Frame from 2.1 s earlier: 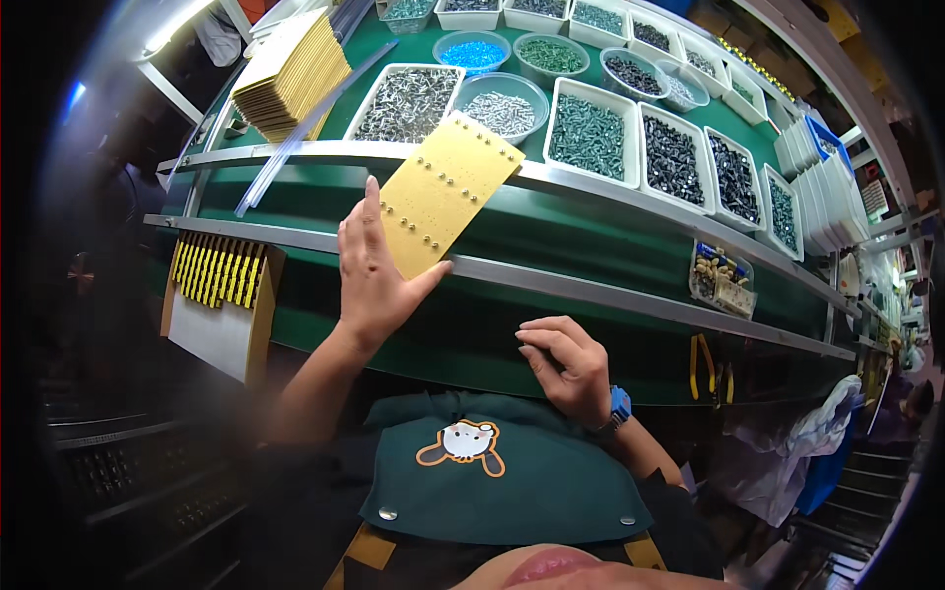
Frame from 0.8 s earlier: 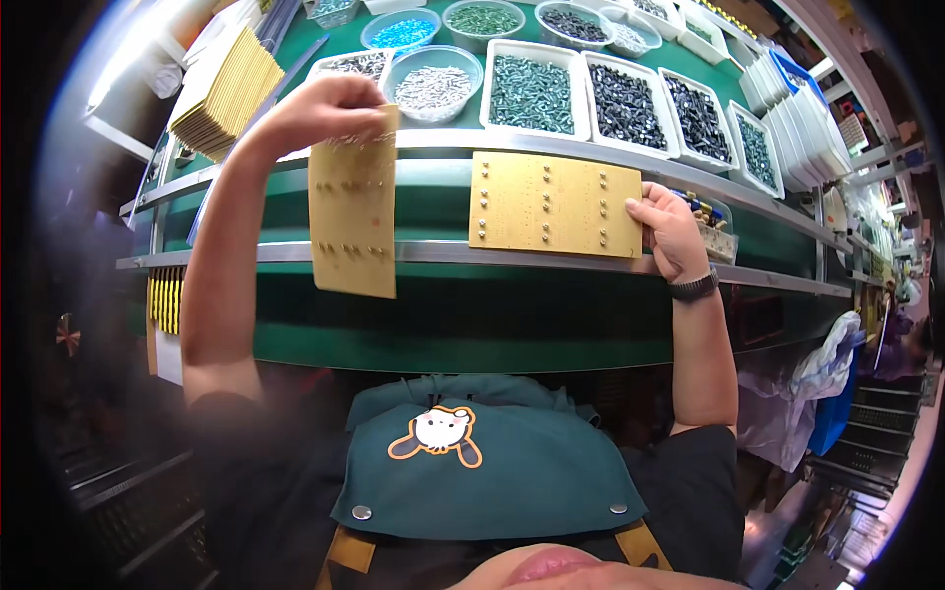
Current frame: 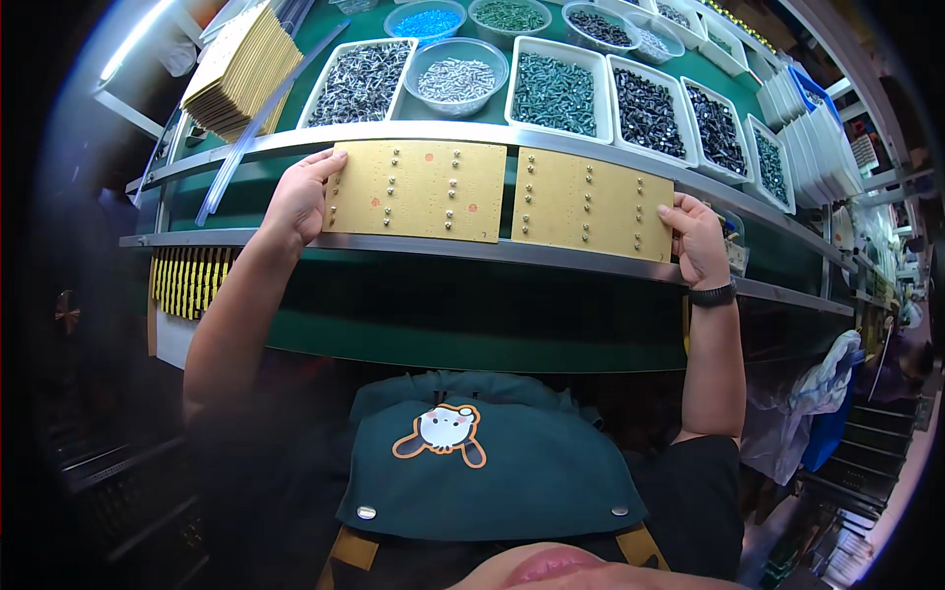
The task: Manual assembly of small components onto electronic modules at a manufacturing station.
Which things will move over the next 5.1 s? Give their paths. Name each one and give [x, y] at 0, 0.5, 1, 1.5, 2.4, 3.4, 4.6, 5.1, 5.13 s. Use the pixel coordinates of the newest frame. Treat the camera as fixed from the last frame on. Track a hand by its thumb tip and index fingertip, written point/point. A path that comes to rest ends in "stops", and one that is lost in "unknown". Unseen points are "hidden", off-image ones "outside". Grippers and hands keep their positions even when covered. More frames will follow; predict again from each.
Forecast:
yellow circuit board: [594, 204] [587, 203] [571, 217] stops
round plastic bowl of gray components: [456, 77] [456, 77] [456, 77] [465, 86] [458, 332] [461, 339] stops
left hand: [340, 155]/[347, 155] [341, 155]/[349, 161] [376, 324]/[374, 310] [384, 331]/[387, 322] [401, 318]/[392, 333] [442, 341]/[451, 321] [319, 193]/[319, 188] [327, 182]/[332, 179] [327, 183]/[333, 180]
right hand: [661, 210]/[657, 200] [658, 208]/[653, 203] [512, 96]/[522, 111] [486, 79]/[492, 81] [532, 340]/[538, 333] [479, 339]/[464, 330] [396, 176]/[402, 175] [395, 180]/[396, 178] [394, 180]/[395, 177]

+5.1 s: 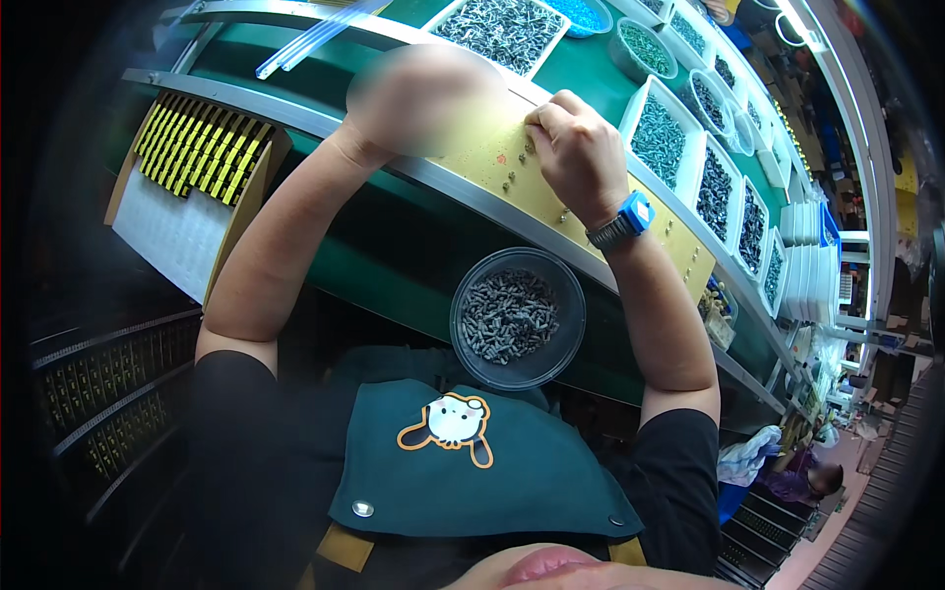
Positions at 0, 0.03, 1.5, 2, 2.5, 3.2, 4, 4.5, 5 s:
left hand: [458, 86]/[465, 86] [458, 86]/[465, 86] [506, 292]/[511, 283] [501, 331]/[501, 320] [497, 334]/[497, 327] [467, 223]/[500, 203] [435, 111]/[449, 100] [448, 104]/[457, 98] [447, 115]/[457, 108]
right hand: [537, 127]/[536, 125] [537, 126]/[535, 124] [558, 302]/[551, 280] [544, 182]/[538, 176] [521, 157]/[524, 159] [517, 158]/[520, 158] [516, 320]/[511, 306] [533, 299]/[537, 291] [529, 303]/[522, 295]

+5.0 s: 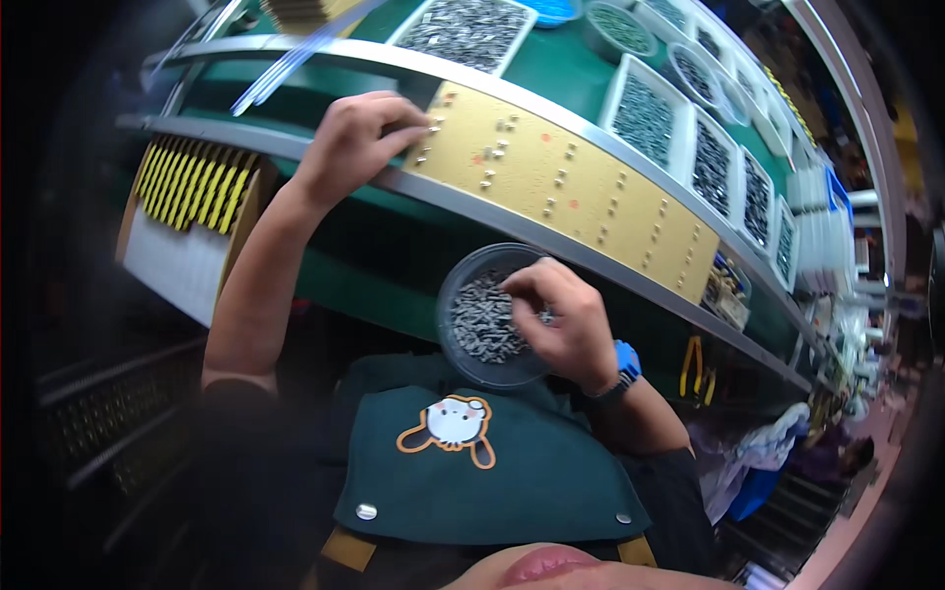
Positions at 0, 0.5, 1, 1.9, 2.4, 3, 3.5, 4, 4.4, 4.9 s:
left hand: [414, 131]/[423, 122] [406, 138]/[414, 133] [401, 148]/[407, 144] [498, 321]/[504, 309] [517, 301]/[529, 295] [404, 162]/[411, 148] [391, 162]/[400, 152] [400, 157]/[406, 156] [402, 159]/[413, 153] [531, 323]/[537, 313]
right hand: [513, 304]/[504, 297] [495, 201]/[490, 194] [485, 192]/[489, 192] [482, 192]/[477, 184] [555, 321]/[552, 310] [547, 342]/[550, 334] [578, 312]/[570, 294] [647, 193]/[647, 191] [630, 176]/[632, 179] [626, 177]/[631, 183]

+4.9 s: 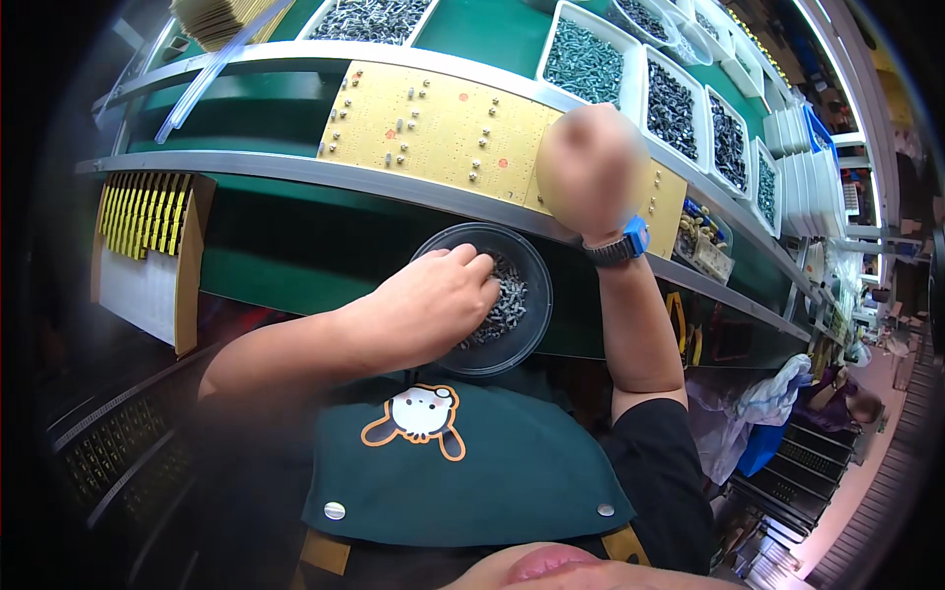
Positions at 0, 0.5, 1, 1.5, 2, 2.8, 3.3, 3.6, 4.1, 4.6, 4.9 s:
left hand: [467, 306]/[473, 295] [468, 299]/[467, 297] [475, 300]/[486, 294] [495, 286]/[506, 276] [480, 93]/[482, 91] [484, 92]/[484, 92] [474, 101]/[486, 94] [472, 297]/[480, 286] [464, 305]/[468, 295] [481, 294]/[483, 288] [478, 297]/[490, 288]
right hand: [562, 131]/[567, 137] [558, 129]/[564, 134] [561, 135]/[558, 133] [562, 126]/[561, 121] [550, 185]/[548, 151] [509, 291]/[507, 285] [571, 170]/[564, 157] [561, 153]/[567, 161] [554, 159]/[561, 164] [566, 141]/[576, 149] [560, 159]/[568, 163]

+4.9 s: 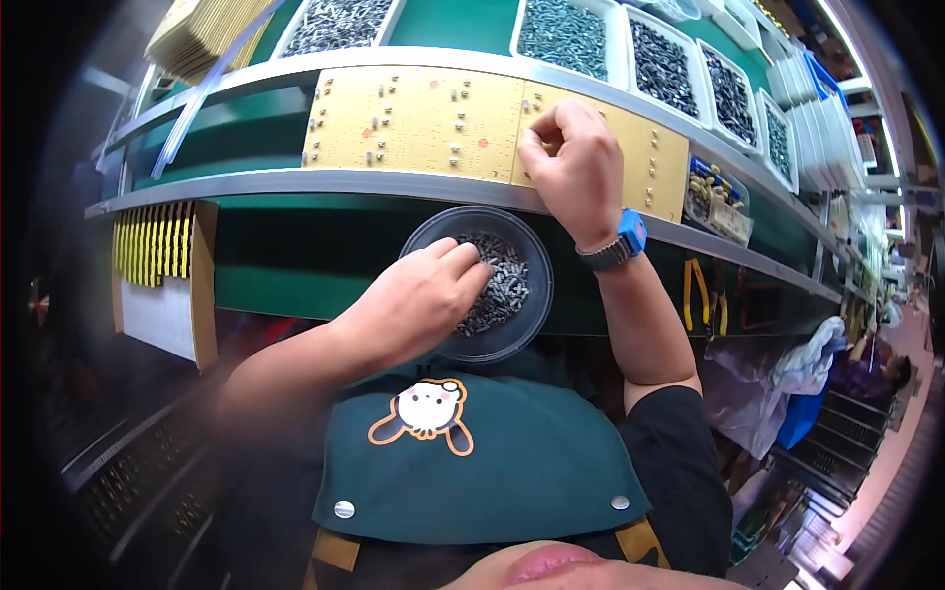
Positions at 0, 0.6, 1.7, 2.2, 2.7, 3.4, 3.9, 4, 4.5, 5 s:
left hand: [466, 290]/[476, 280] [424, 127]/[428, 121] [434, 127]/[438, 124] [437, 130]/[432, 129] [442, 303]/[455, 293] [451, 286]/[468, 281] [420, 163]/[430, 152] [420, 163]/[429, 155] [426, 161]/[428, 156] [428, 168]/[434, 163]
right hand: [533, 139]/[541, 141] [527, 147]/[526, 145] [492, 292]/[487, 282] [490, 289]/[486, 279] [494, 267]/[486, 262] [526, 172]/[526, 171] [527, 182]/[526, 180] [525, 185]/[521, 180] [528, 176]/[524, 170] [522, 175]/[518, 170]

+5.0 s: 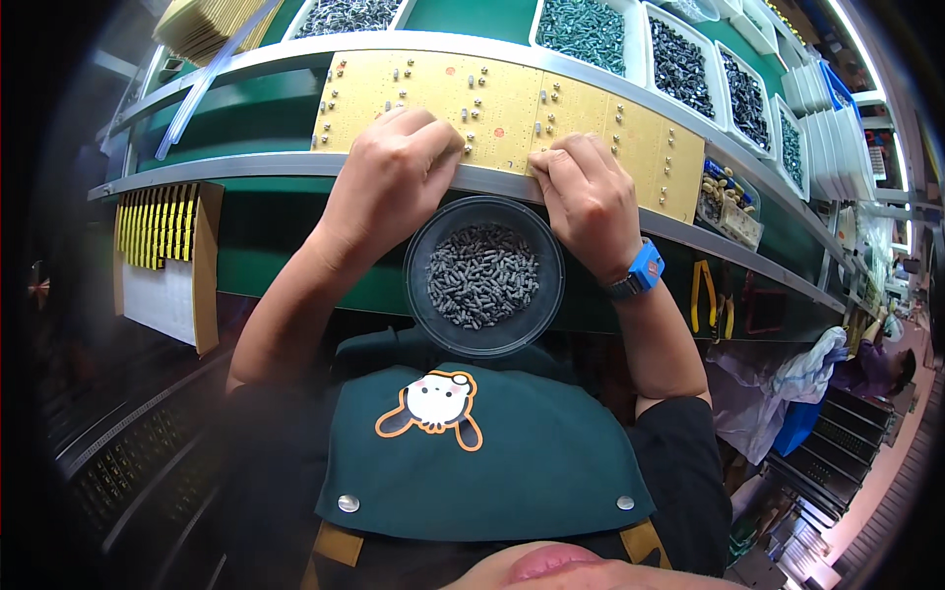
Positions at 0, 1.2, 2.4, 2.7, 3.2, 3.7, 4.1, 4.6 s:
left hand: [444, 155]/[450, 150] [662, 453]/[645, 442] [669, 421]/[663, 410] [581, 226]/[598, 212] [503, 274]/[516, 263] [501, 267]/[507, 260] [504, 254]/[516, 244] [591, 133]/[598, 128]
right hand: [540, 166]/[536, 161] [474, 303]/[472, 287] [501, 279]/[494, 266] [661, 261]/[645, 249] [682, 125]/[686, 128] [678, 139]/[678, 133] [679, 132]/[677, 127] [682, 144]/[678, 133]

